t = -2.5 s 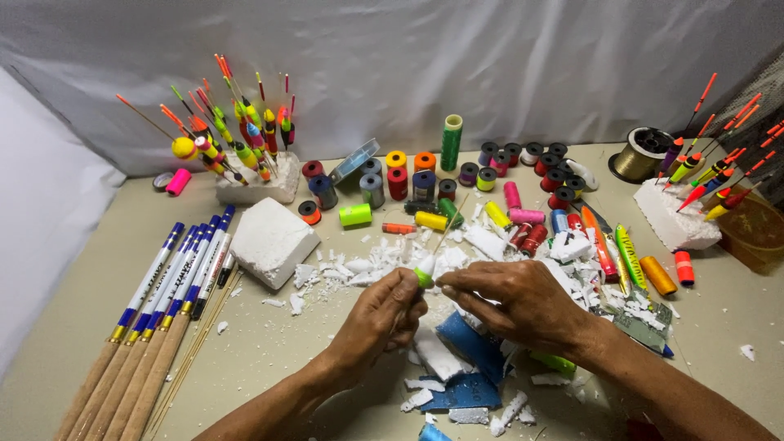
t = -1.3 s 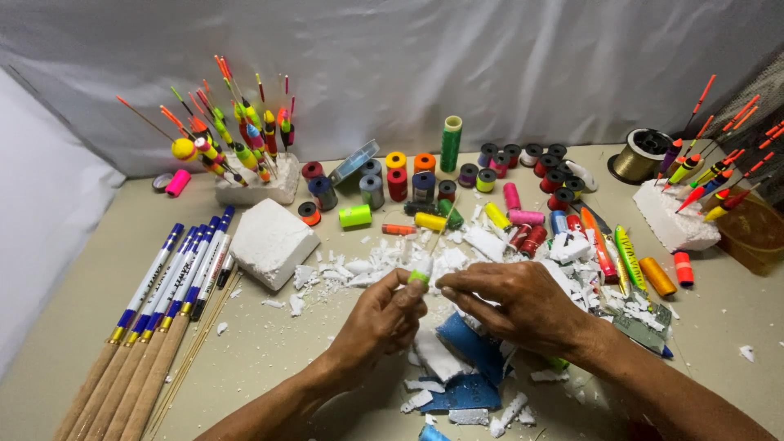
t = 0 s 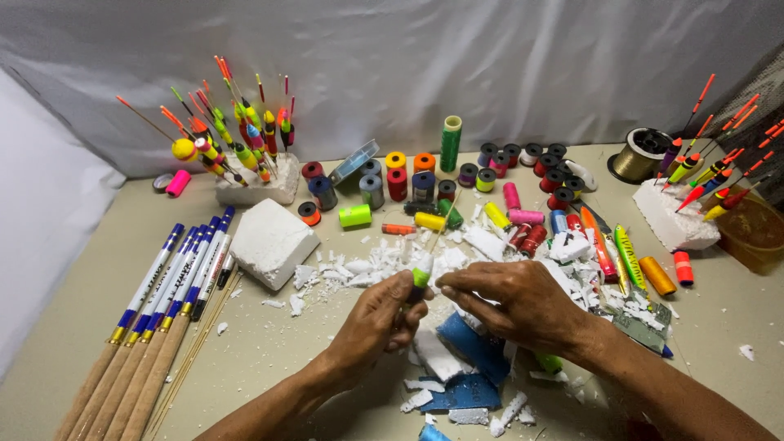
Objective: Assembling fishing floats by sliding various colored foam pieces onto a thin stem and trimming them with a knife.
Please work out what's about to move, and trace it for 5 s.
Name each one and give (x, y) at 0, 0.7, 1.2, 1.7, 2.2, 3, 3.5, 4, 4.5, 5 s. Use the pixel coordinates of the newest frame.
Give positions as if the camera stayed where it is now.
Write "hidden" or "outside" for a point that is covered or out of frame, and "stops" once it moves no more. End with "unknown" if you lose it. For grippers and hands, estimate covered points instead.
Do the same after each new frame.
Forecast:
lime green thread spool: (548, 363) (548, 363) (548, 363) (539, 361) (536, 360) (529, 362) (531, 362) (532, 361) hidden hidden

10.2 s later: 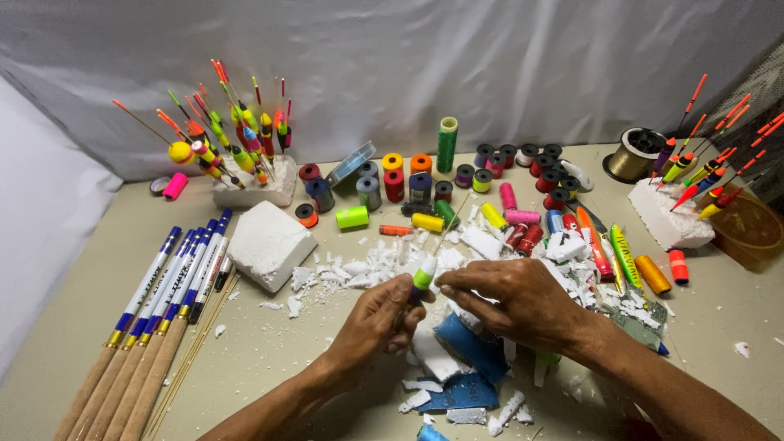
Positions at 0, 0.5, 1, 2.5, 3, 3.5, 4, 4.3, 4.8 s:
lime green thread spool: (548, 358) (546, 357) (536, 358) (526, 357) (521, 357) (544, 365) (548, 363) (546, 360) (543, 356)

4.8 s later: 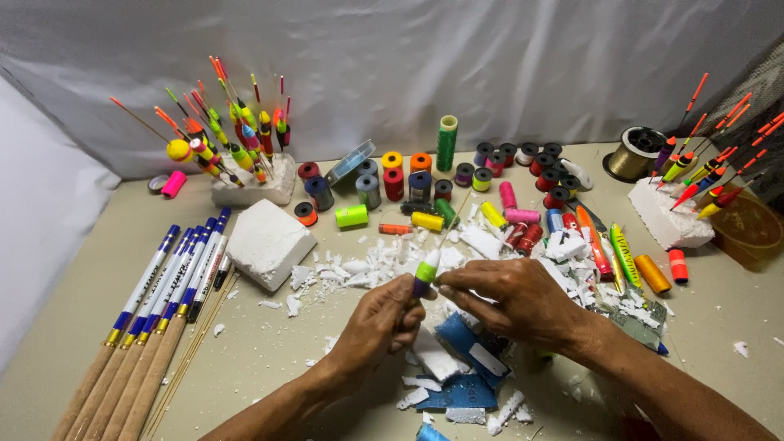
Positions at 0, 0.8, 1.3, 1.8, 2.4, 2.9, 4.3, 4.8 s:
lime green thread spool: (544, 355) hidden hidden hidden (537, 379) (532, 380) (519, 381) (517, 376)

